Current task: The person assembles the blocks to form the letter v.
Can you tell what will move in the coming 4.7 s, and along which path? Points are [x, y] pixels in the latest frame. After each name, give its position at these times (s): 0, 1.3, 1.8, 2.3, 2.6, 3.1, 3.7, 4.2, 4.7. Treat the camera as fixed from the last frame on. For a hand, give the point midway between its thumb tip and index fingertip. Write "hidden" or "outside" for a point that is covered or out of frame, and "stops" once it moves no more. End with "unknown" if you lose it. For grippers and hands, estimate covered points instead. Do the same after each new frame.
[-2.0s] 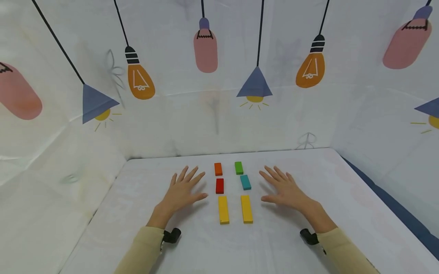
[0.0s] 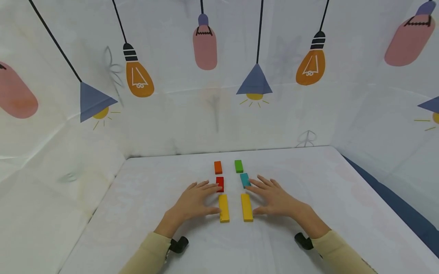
left hand: [222, 203] [225, 213] [225, 215] [226, 214] [226, 214] [227, 216] stops
right hand: [249, 203] [247, 212] stops

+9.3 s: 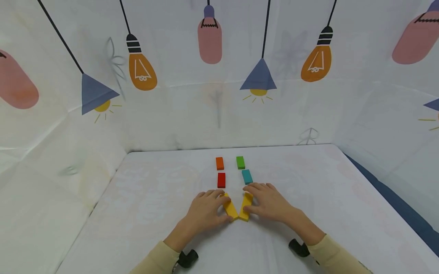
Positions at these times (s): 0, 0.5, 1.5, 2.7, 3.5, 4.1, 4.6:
left hand: [232, 213] [236, 218] [244, 231] stops
right hand: [244, 202] [247, 197] [251, 189] [249, 180] stops

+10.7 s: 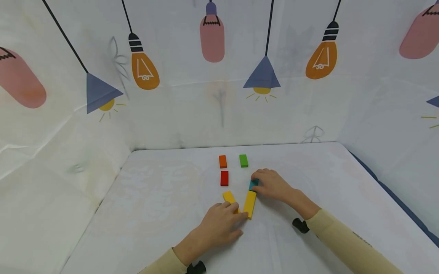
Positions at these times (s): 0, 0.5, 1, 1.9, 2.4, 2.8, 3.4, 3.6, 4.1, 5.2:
right hand: [254, 188] [253, 188] [253, 188] [253, 188] [252, 186] [252, 182] [249, 175] [250, 173] [247, 168] [245, 164]

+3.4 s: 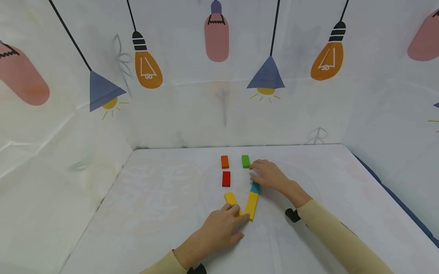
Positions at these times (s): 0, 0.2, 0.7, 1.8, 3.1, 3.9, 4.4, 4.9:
right hand: [251, 176] [252, 174] [249, 169] [247, 165] [247, 165] [248, 164] [251, 164] [252, 168]

